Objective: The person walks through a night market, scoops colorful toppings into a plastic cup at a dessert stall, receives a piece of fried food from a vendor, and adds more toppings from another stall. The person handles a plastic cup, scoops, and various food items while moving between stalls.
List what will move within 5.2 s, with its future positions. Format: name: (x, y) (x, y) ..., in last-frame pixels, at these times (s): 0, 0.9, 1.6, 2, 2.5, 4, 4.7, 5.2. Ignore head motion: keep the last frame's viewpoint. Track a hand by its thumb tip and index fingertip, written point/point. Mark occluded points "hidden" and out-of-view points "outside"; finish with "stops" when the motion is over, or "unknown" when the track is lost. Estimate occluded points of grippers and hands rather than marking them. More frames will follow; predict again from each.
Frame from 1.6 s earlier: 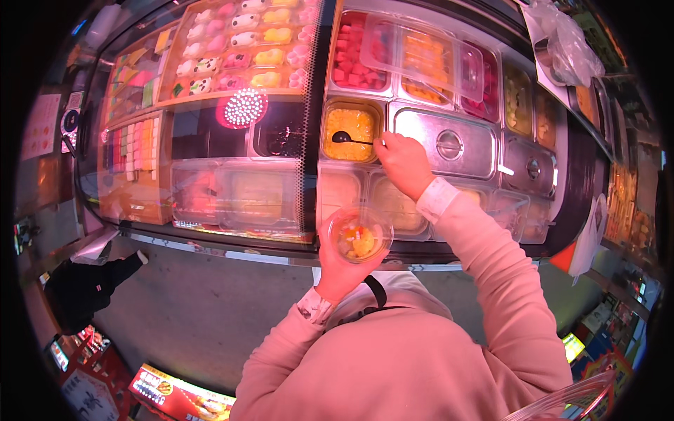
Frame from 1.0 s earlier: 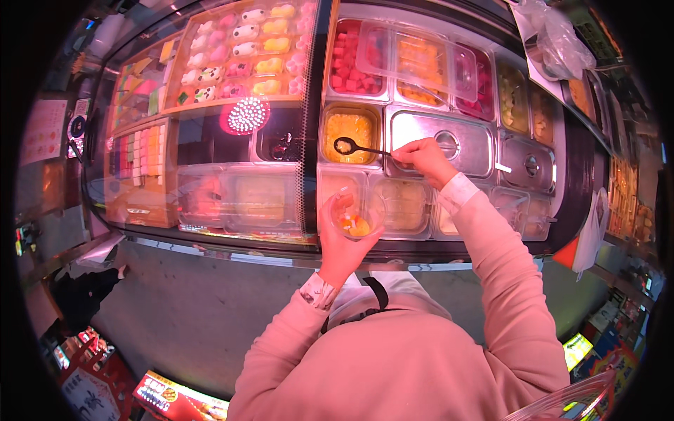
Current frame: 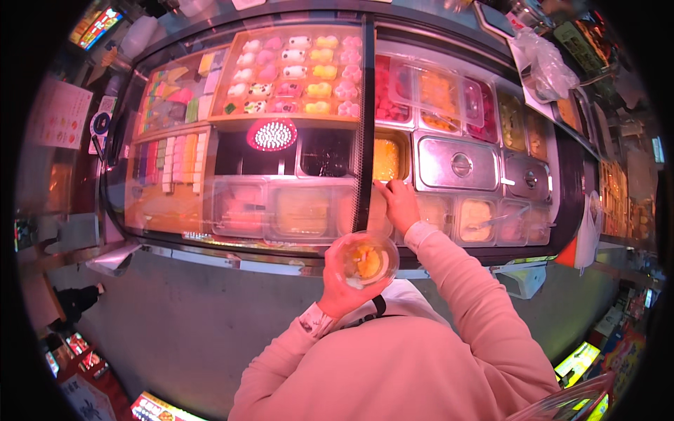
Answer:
clear plastic cup with toppings: (368, 260) (317, 339) (169, 368) (152, 361) (106, 322) (81, 81) outside outside
left hand: (387, 279)/(353, 237) (343, 346)/(292, 327) (188, 369)/(154, 366) (159, 361)/(142, 353) (115, 328)/(109, 321) (80, 87)/(86, 74) outside outside
right hand: (389, 195)/(377, 181) (397, 196)/(402, 180) (191, 337)/(187, 338) (104, 389)/(75, 377) (102, 384)/(102, 385) (97, 65)/(98, 63) unknown

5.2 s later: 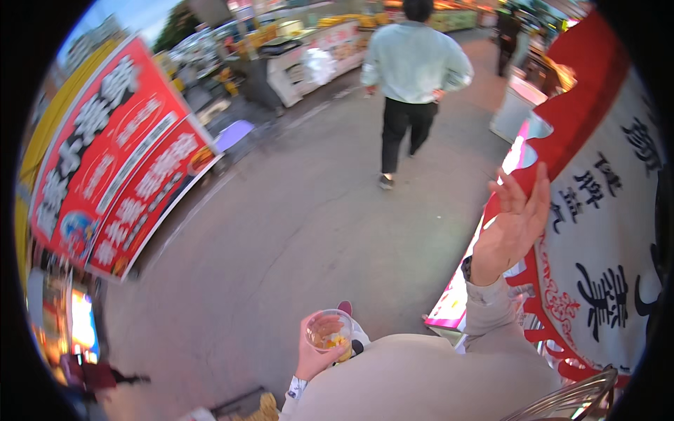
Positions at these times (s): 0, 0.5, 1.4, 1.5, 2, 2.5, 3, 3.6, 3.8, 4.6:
clear plastic cup with toppings: (330, 332) (358, 187) (488, 122) (497, 120) (529, 116) (541, 124) (544, 126) (547, 128) (547, 122) (548, 109)
steel pot lid with handle: hidden (542, 95) (580, 141) (585, 156) (585, 160) (603, 156) (592, 138) (587, 162) (589, 142) (589, 142)
shiny steel pot lid with round center: hidden (578, 132) (578, 132) (578, 132) (578, 132) (578, 132) (578, 132) (578, 132) (578, 132) (577, 152)
left hand: (346, 348)/(321, 312) (361, 208)/(363, 173) (485, 127)/(493, 119) (494, 124)/(503, 118) (525, 117)/(536, 116) (537, 126)/(547, 127) (540, 128)/(550, 129) (542, 128)/(554, 132) (541, 119)/(553, 126) (541, 106)/(555, 113)
right hand: (520, 219)/(543, 178) (550, 161)/(580, 158) (580, 162)/(587, 161) (589, 178)/(595, 180) (586, 176)/(587, 187) (614, 172)/(609, 185) (592, 148)/(593, 159) (585, 171)/(584, 181) (590, 152)/(593, 156) (598, 158)/(594, 172)

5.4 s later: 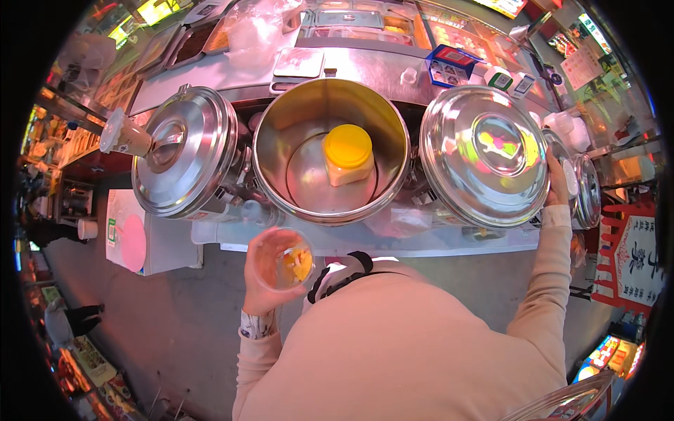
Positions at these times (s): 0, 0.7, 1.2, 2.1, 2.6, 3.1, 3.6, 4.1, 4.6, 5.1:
clear plastic cup with toppings: (282, 260) (333, 169) (310, 157) (294, 233) (287, 229) stops
yellow-lidded jar with pale orange contents: (348, 154) (348, 154) (348, 154) (345, 156) (343, 156) (340, 145) (341, 147) (345, 147) (348, 139) (332, 148)
left hand: (308, 291)/(276, 227) (367, 211)/(315, 119) (339, 184)/(281, 117) (313, 237)/(274, 229) (311, 256)/(267, 250) (317, 142)/(331, 140) (323, 142)/(329, 145) (331, 145)/(330, 147) (328, 158)/(319, 155) (316, 145)/(322, 154)
right hand: (548, 147)/(534, 142) (533, 150)/(533, 154) (499, 131)/(508, 112) (346, 169)/(343, 124) (336, 161)/(351, 122) (324, 149)/(343, 112) (339, 157)/(332, 123) (335, 143)/(334, 123) (350, 173)/(338, 174) (341, 164)/(326, 134)

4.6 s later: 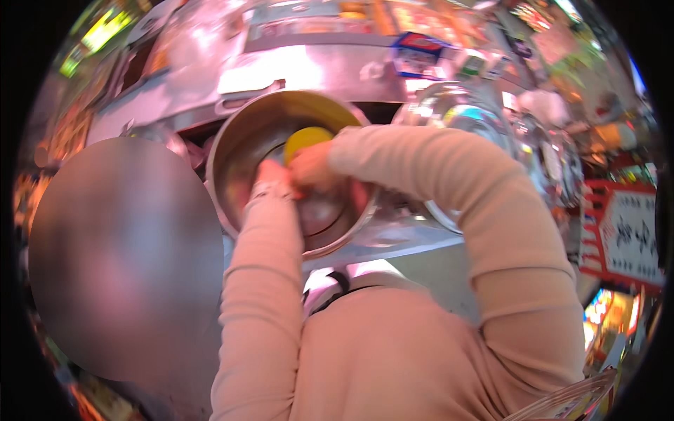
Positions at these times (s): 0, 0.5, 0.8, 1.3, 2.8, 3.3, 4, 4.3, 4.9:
steel pot lid with handle: (139, 199) (139, 199) (139, 199) (139, 199) (132, 205) (119, 186) (164, 135) (165, 156) (224, 160)
yellow-lidded jar with pale orange contents: (309, 153) (292, 162) (303, 156) (310, 159) (271, 159) stops
lidded cup of milk tea: (77, 198) (77, 198) (77, 198) (77, 198) (75, 178) (94, 130) stops
steel ladle: hidden hidden hidden hidden hidden hidden (161, 214) (196, 219) (182, 229)
left hand: (291, 172)/(280, 170) (276, 159)/(284, 165) (273, 152)/(286, 156) (265, 135)/(274, 136) (77, 182)/(75, 144) (98, 123)/(95, 101) (142, 217)/(145, 214) (188, 219)/(195, 213) (178, 237)/(185, 235)
right hand: (316, 188)/(304, 191) (305, 177)/(285, 146) (302, 173)/(290, 172) (304, 167)/(296, 128) (130, 210)/(120, 194) (111, 177)/(109, 159) (142, 75)/(148, 61) (151, 87)/(162, 64) (190, 58)/(201, 36)

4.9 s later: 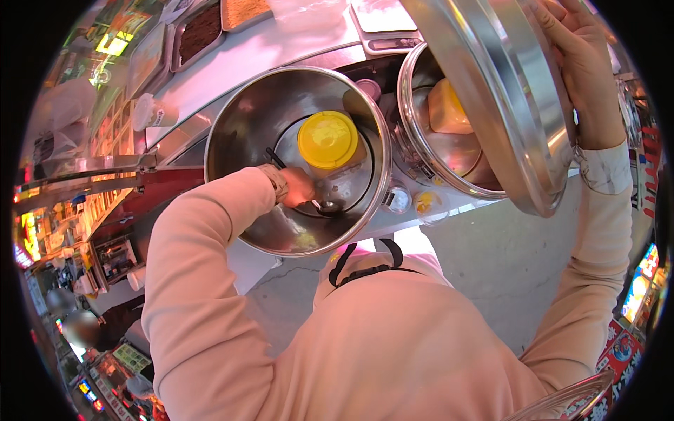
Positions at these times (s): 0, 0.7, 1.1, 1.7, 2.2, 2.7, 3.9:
steel pot lid with handle: (503, 95) (353, 135) (345, 133) (339, 106) (330, 96) (303, 140) (279, 173)
steel ladle: (307, 194) (314, 202) (317, 199) (313, 202) (308, 200) (172, 222) (429, 16)
left hand: (306, 203)/(311, 200) (306, 203)/(307, 199) (300, 196)/(304, 196) (306, 198)/(316, 193) (299, 193)/(308, 191) (159, 251)/(157, 239) (448, 86)/(442, 61)
right hand: outside (358, 43)/(347, 13) (335, 57)/(326, 29) (321, 56)/(311, 29) (299, 54)/(298, 33) (273, 140)/(266, 113) (465, 133)/(445, 97)

